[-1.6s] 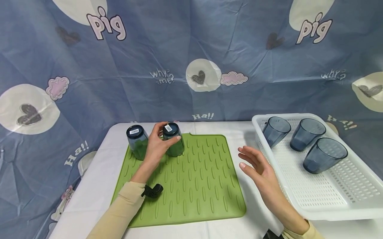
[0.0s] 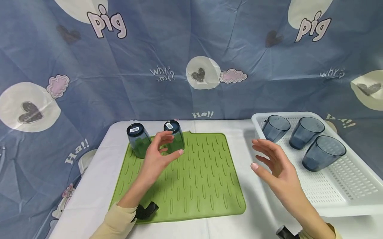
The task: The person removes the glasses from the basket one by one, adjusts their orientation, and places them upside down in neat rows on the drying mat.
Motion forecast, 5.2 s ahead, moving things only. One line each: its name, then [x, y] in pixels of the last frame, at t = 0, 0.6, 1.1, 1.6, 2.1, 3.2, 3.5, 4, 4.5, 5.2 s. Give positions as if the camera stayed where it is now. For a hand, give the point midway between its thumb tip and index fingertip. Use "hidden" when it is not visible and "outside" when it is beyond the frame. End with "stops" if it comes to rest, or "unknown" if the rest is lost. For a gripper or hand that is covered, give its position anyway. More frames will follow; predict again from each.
blue translucent glass: [323, 153] [323, 153] [323, 153] [323, 153] [323, 153] [323, 153] [323, 153] [320, 152] [321, 151] [317, 139]
left hand: [174, 141] [178, 148] [187, 156] [191, 159] [193, 163] [194, 166] [194, 167] [193, 167] [191, 165] [187, 159]
right hand: [252, 153] [273, 146] [296, 142] [310, 138] [328, 130] [319, 138] [317, 141] [318, 144] [323, 142] [326, 129]

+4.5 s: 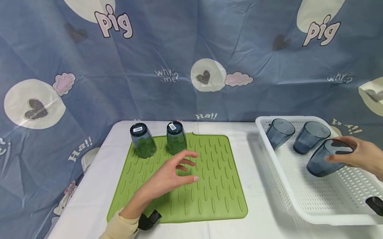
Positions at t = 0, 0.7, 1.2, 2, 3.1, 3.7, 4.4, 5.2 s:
blue translucent glass: [328, 158] [326, 147] [318, 139] [294, 139] [266, 143] [255, 146] [246, 148] [238, 150]
left hand: [194, 167] [191, 161] [188, 157] [189, 157] [198, 147] [212, 146] [224, 148] [219, 150]
right hand: [329, 147] [333, 135] [332, 132] [311, 136] [277, 138] [266, 141] [256, 145] [250, 147]

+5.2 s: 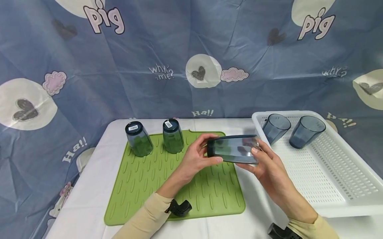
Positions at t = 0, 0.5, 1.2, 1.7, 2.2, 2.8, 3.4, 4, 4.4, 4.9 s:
blue translucent glass: [233, 149] [226, 151] [220, 149] [217, 146] [211, 142] [207, 139] [209, 137] [210, 135] [213, 136] [213, 136]
left hand: [216, 147] [209, 145] [205, 142] [203, 139] [199, 134] [200, 130] [204, 127] [208, 125] stops
right hand: [246, 143] [252, 141] [276, 142] [294, 142] [302, 141] [303, 147] [306, 149] stops

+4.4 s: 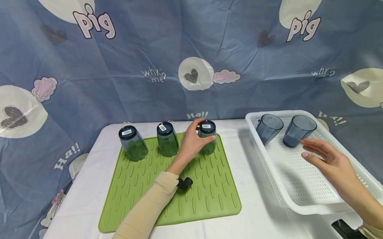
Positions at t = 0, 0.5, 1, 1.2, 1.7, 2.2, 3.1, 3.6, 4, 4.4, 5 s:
blue translucent glass: [269, 129] [269, 129] [269, 129] [269, 129] [269, 129] [269, 129] [269, 129] [269, 129] [269, 131] [276, 130] [286, 126]
left hand: [206, 127] [205, 128] [201, 131] [200, 133] [198, 145] [194, 153] [191, 163] [188, 160] [185, 157] [186, 154] [184, 153]
right hand: [298, 148] [300, 148] [302, 136] [296, 130] [283, 125] [276, 123] [268, 122] [267, 122] [267, 123] [273, 123] [288, 119]

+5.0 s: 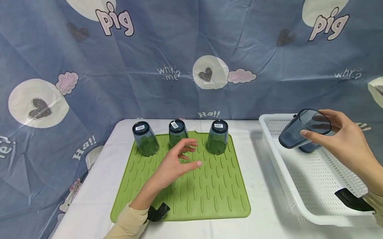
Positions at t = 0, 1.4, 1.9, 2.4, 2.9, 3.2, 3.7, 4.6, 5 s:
blue translucent glass: [304, 129] [276, 142] [257, 148] [241, 153] [227, 161] [225, 163] [224, 164] [213, 160] [205, 157]
left hand: [196, 151] [197, 151] [198, 152] [199, 154] [206, 160] [209, 164] [208, 165] [195, 156] [187, 151]
right hand: [307, 122] [295, 140] [277, 147] [259, 152] [245, 159] [241, 161] [242, 160] [261, 155] [265, 156]

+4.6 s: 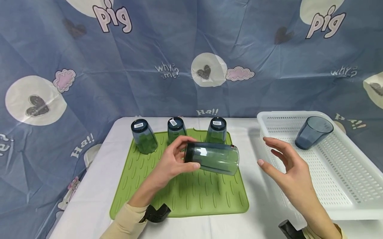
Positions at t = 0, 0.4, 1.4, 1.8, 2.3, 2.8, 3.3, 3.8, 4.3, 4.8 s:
blue translucent glass: [212, 157] [204, 154] [188, 149] [184, 149] [175, 149] [161, 155] [147, 164] [137, 170] stops
left hand: [194, 153] [186, 149] [172, 141] [169, 140] [163, 140] [152, 145] [140, 154] [130, 159] [128, 161] [127, 161]
right hand: [259, 152] [263, 153] [266, 145] [267, 144] [271, 143] stops

